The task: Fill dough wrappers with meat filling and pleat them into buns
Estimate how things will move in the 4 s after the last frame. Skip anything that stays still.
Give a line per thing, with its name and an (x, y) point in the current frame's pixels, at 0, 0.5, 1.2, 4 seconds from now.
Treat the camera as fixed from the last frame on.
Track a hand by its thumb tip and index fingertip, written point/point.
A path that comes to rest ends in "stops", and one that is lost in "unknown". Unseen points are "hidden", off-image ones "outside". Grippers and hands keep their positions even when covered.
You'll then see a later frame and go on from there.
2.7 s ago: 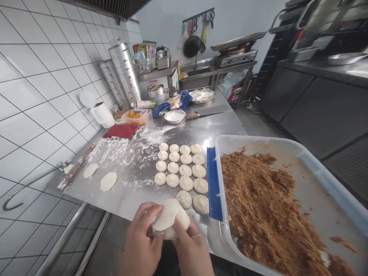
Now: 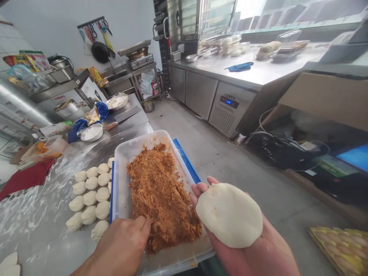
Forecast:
round dough wrapper: (229, 215) (228, 217) (226, 216) (205, 212)
left hand: (135, 236)/(147, 235) (145, 242)/(146, 253) (150, 230)/(152, 237) (121, 194)/(130, 191)
right hand: (231, 203)/(216, 184) (243, 195)/(211, 185) (244, 194)/(209, 182) (208, 192)/(192, 181)

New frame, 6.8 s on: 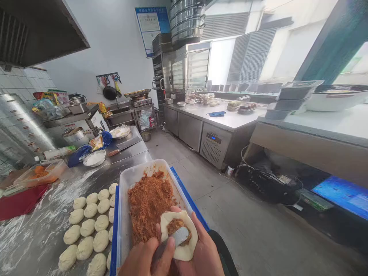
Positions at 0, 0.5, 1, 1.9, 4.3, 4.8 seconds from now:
round dough wrapper: (179, 235) (195, 235) (199, 236) (200, 238) (179, 240) (166, 270)
flat metal filling spatula: hidden (111, 255) (139, 259) hidden hidden hidden
portion of meat filling: (179, 232) (194, 232) (198, 233) (199, 236) (180, 237) (166, 265)
right hand: (188, 208)/(175, 208) (201, 212)/(187, 206) (207, 213)/(191, 208) (207, 215)/(193, 210) (191, 216)/(176, 213) (182, 237)/(162, 231)

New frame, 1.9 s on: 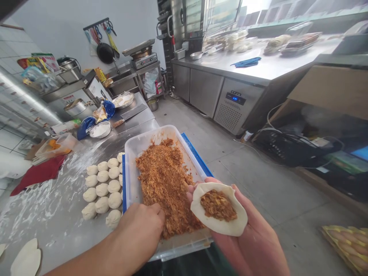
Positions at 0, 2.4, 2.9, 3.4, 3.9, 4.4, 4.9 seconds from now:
round dough wrapper: (219, 208) (193, 207) (179, 236) outside outside outside outside
portion of meat filling: (219, 205) (194, 205) (179, 231) outside outside outside hidden
right hand: (231, 185)/(211, 179) (209, 186)/(190, 181) (198, 208)/(174, 199) outside outside outside outside

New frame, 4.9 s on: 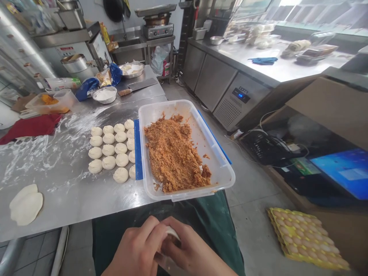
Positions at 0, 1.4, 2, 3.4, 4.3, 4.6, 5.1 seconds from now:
round dough wrapper: (170, 238) (170, 235) (172, 233) (167, 230) (168, 232) stops
flat metal filling spatula: (167, 264) (170, 263) (166, 257) (172, 257) (171, 258) (172, 260) (173, 261)
left hand: (150, 247)/(168, 236) (152, 241)/(170, 222) (152, 230)/(165, 216) (150, 235)/(167, 216) (155, 235)/(170, 219) (154, 237)/(170, 220) (158, 234)/(171, 218)
right hand: (162, 238)/(160, 241) (162, 234)/(163, 237) (166, 229)/(157, 218) (162, 226)/(161, 229) unknown

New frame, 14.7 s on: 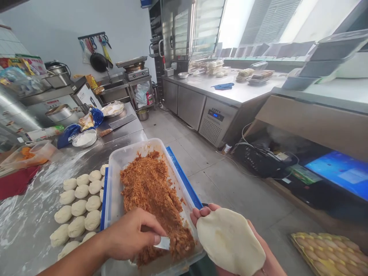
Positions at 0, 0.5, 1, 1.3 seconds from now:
round dough wrapper: (230, 242) (219, 237) (208, 233) (202, 230)
flat metal filling spatula: (160, 242) (148, 209) (142, 207) (130, 200)
left hand: (160, 240)/(167, 240) (146, 209)/(147, 205) (142, 210)/(145, 205) (130, 199)/(138, 193)

